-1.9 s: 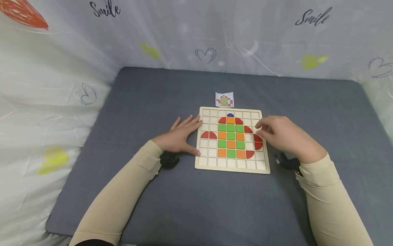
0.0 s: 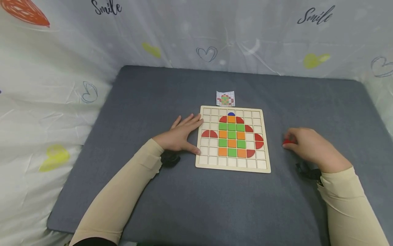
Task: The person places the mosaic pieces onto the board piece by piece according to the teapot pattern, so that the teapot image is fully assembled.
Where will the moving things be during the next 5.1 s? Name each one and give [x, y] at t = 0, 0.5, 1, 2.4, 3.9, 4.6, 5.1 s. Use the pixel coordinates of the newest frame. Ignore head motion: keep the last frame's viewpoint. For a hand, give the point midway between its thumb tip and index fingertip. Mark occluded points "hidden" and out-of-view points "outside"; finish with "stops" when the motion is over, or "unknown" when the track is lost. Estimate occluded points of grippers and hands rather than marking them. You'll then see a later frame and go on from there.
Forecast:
red quarter-circle mosaic piece: [287, 141] [276, 136] [253, 134] [213, 137] stops
right hand: [284, 144] [279, 137] [257, 136] [216, 137] [212, 143] stops

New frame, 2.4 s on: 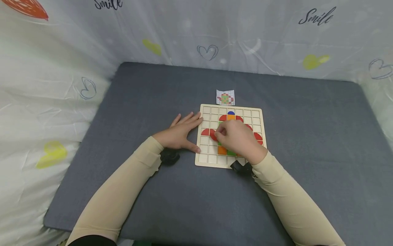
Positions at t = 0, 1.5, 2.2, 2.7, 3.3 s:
right hand: [216, 136] [211, 142] stops

